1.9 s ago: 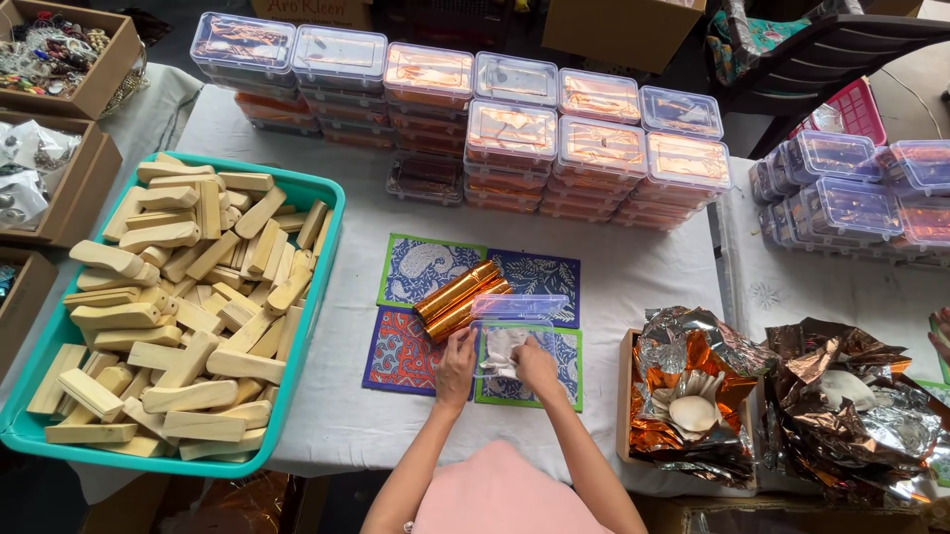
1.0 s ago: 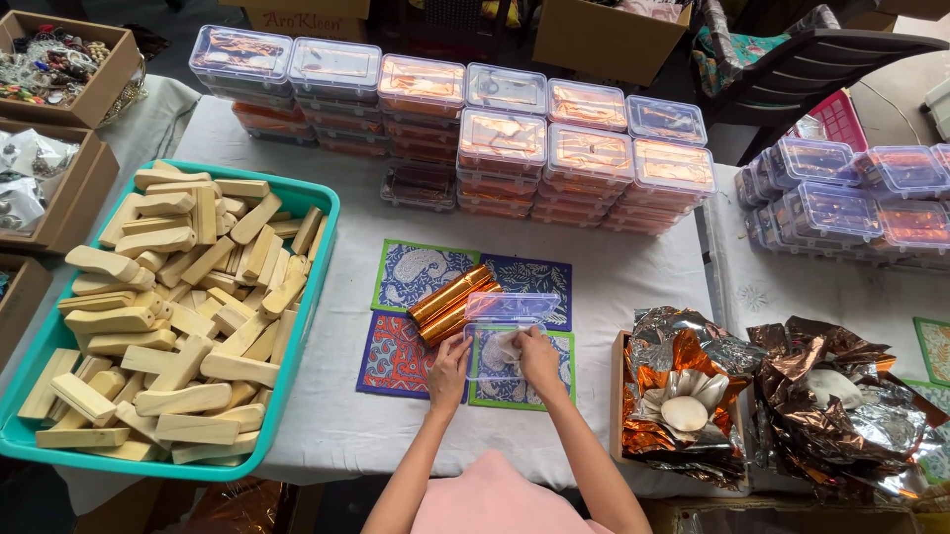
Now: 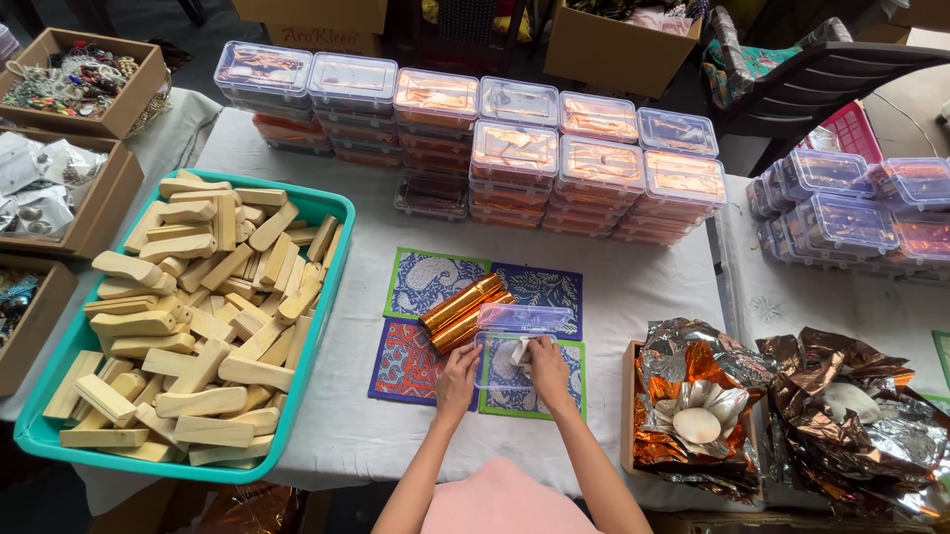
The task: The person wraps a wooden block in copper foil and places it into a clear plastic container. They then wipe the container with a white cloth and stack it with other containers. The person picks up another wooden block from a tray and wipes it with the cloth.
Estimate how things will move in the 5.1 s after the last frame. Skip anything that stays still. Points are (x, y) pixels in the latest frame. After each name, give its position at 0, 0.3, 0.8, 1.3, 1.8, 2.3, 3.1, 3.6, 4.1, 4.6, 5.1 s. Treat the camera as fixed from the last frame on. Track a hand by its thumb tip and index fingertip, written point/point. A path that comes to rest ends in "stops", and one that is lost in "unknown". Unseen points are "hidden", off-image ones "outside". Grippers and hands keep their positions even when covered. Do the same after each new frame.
white cloth: (520, 353) (491, 368) (512, 355) (487, 369) (487, 355) (509, 372) (475, 367) (351, 355) stops
copper foil roll: (471, 322) (471, 322) (471, 322) (471, 322) (471, 322) (471, 322) (471, 322) (471, 322) (474, 311) (467, 311) (467, 354)
left hand: (478, 359)/(481, 345) (478, 360)/(480, 346) (475, 361)/(479, 348) (474, 362)/(477, 349) (475, 362)/(472, 343) (473, 363)/(472, 345) (472, 375)/(464, 351) (423, 343)/(419, 329) (475, 332)/(464, 310) (464, 331)/(455, 313) (462, 365)/(466, 361)
right hand: (532, 357)/(528, 349) (505, 375)/(497, 375) (520, 360)/(515, 351) (493, 379)/(495, 375) (498, 368)/(493, 347) (519, 379)/(511, 380) (485, 368)/(481, 358) (503, 360)/(497, 352) (524, 368)/(517, 361) (521, 371)/(514, 364) (503, 366)/(502, 350)

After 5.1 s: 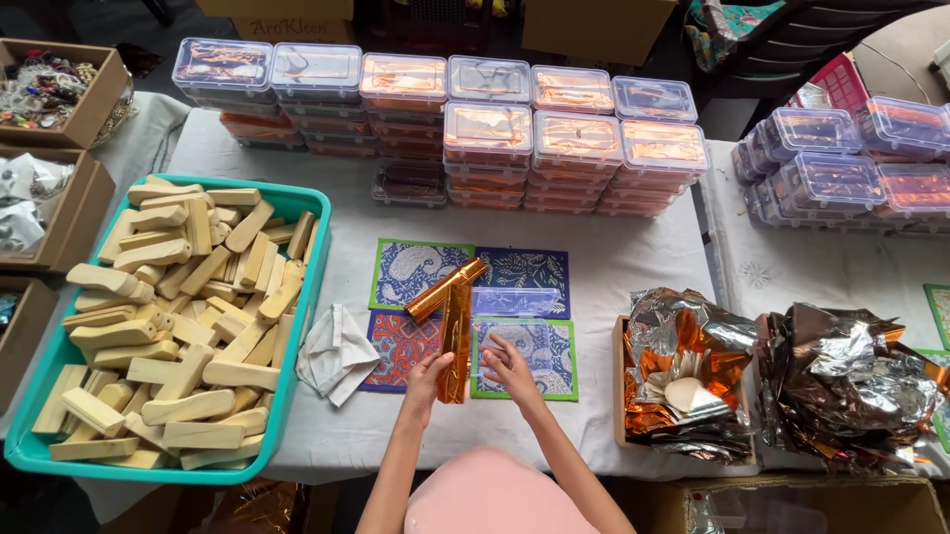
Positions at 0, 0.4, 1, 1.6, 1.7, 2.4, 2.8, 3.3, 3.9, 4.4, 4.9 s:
clear plastic container with hinged lid: (512, 335) (512, 335) (512, 335) (512, 335) (512, 335) (512, 335) (512, 335) (512, 335) (497, 324) (490, 324) (489, 324)
copper foil roll: (454, 343) (474, 351) (487, 350) (503, 332) (502, 334) (505, 361) (504, 360) (501, 361) (489, 348) stops
left hand: (448, 354)/(453, 349) (467, 363)/(473, 357) (492, 367)/(481, 357) (485, 365)/(477, 347) (480, 363)/(474, 346) (499, 377)/(493, 352) (477, 363)/(487, 353) (475, 364)/(467, 358) (458, 361)/(457, 343) (454, 358)/(451, 340) (453, 287)/(434, 259)
right hand: (489, 353)/(488, 337) (491, 349)/(484, 350) (489, 357)/(497, 349) (514, 348)/(517, 328) (514, 351)/(515, 332) (515, 362)/(508, 346) (537, 362)/(527, 347) (533, 359)/(526, 349) (512, 366)/(510, 339) (514, 367)/(518, 334) (566, 391)/(586, 365)

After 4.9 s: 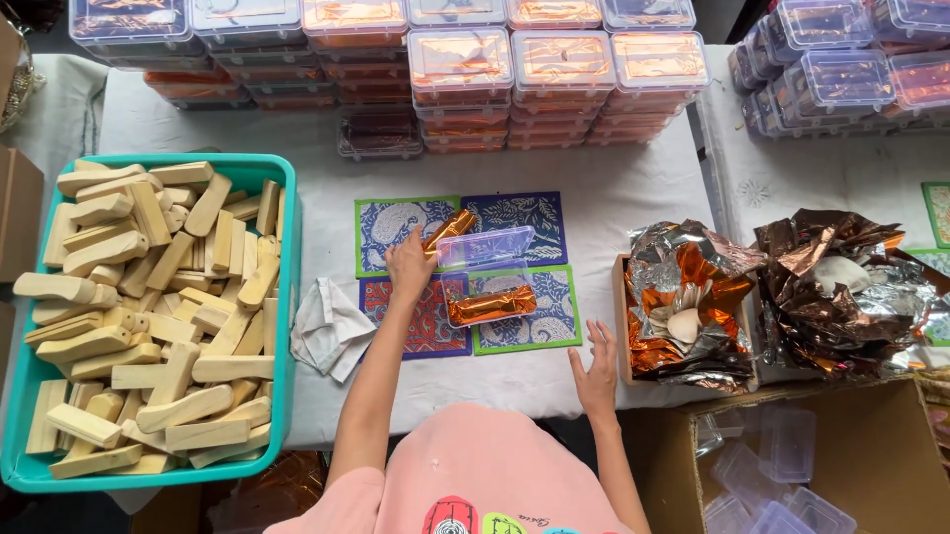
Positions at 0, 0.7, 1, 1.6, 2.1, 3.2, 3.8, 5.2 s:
copper foil roll: (441, 237) (424, 311) (460, 328) (485, 315) (475, 291) (477, 291) (480, 289) (481, 283)
left hand: (442, 253)/(418, 225) (415, 323)/(392, 316) (449, 341)/(435, 327) (465, 344)/(439, 325) (430, 351)/(423, 344) (449, 305)/(451, 291) (444, 300)/(447, 291) (449, 293)/(444, 283)
right hand: (570, 349)/(588, 320) (489, 352)/(486, 332) (476, 328)/(467, 320) (484, 329)/(487, 307) (485, 303)/(477, 276) (503, 294)/(495, 276) (514, 287)/(504, 269) (525, 276)/(525, 266)

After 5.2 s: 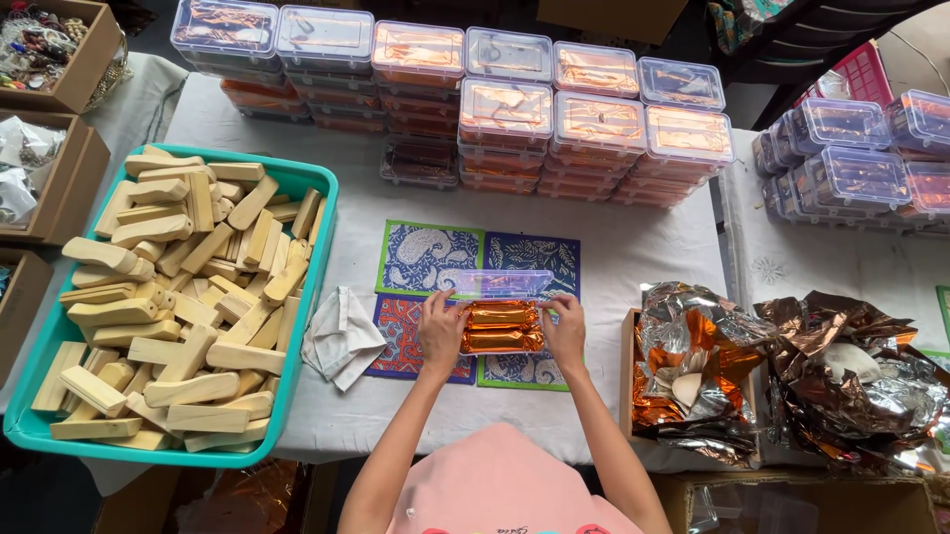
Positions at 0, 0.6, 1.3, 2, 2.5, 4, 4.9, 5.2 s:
white cloth: (341, 338) (341, 338) (341, 338) (341, 338) (341, 338) (502, 378) (508, 323) (518, 328)
left hand: (465, 315)/(461, 305) (459, 299)/(454, 286) (487, 357)/(475, 300) (483, 356)/(476, 302) (478, 354)/(481, 302) (475, 351)/(467, 344) (473, 352)/(452, 313) (463, 343)/(451, 313)
right hand: (541, 309)/(541, 300) (533, 299)/(532, 289) (504, 356)/(519, 293) (505, 353)/(519, 295) (502, 354)/(526, 295) (525, 378)/(530, 371) (468, 324)/(477, 290) (489, 321)/(505, 289)

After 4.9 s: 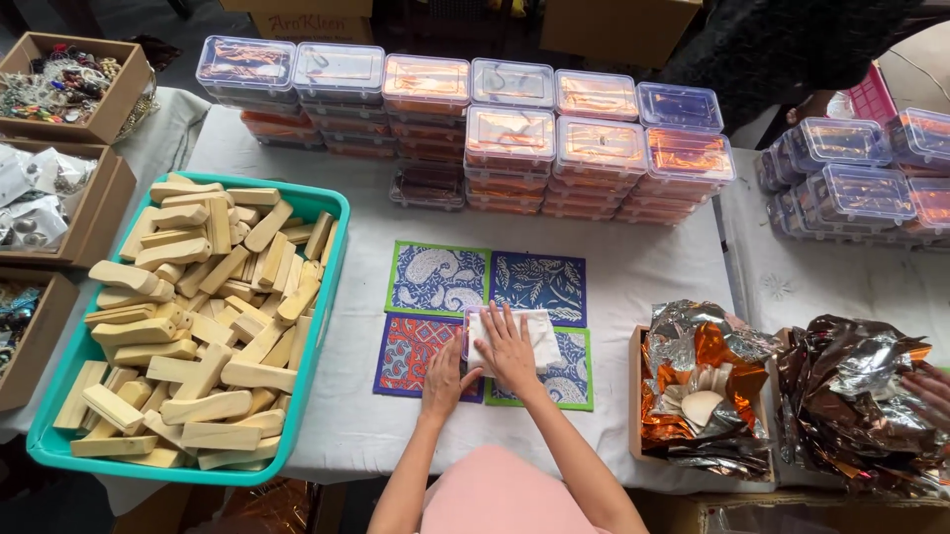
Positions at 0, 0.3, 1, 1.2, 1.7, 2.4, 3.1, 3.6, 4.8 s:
right hand: (476, 342)/(484, 308) (497, 338)/(511, 306) (477, 343)/(489, 309) (501, 342)/(515, 311) (469, 328)/(486, 296) (478, 321)/(498, 291) (493, 321)/(513, 291) (497, 346)/(508, 314) (472, 328)/(489, 296)

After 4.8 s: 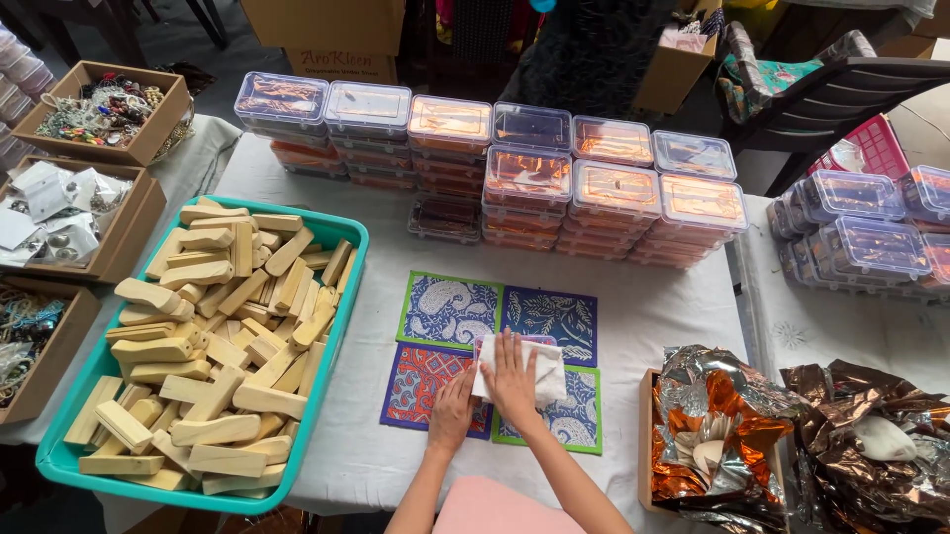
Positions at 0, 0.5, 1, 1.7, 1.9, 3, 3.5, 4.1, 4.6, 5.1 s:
white cloth: (521, 369) (548, 365) (532, 381) (524, 381) (546, 380) (518, 372) (543, 362) (552, 384) (527, 426) (420, 419)
left hand: (478, 394)/(472, 362) (481, 394)/(474, 363) (478, 394)/(471, 363) (476, 398)/(471, 366) (480, 398)/(471, 367) (479, 402)/(471, 368) (480, 400)/(472, 368) (479, 397)/(470, 367) (475, 401)/(462, 372) (414, 419)/(407, 420)
right hand: (485, 363)/(504, 332) (518, 354)/(538, 326) (495, 383)/(505, 348) (486, 378)/(497, 345) (513, 376)/(526, 345) (480, 368)/(495, 336) (509, 354)/(530, 327) (538, 397)/(532, 366) (535, 416)/(533, 407) (472, 431)/(466, 421)

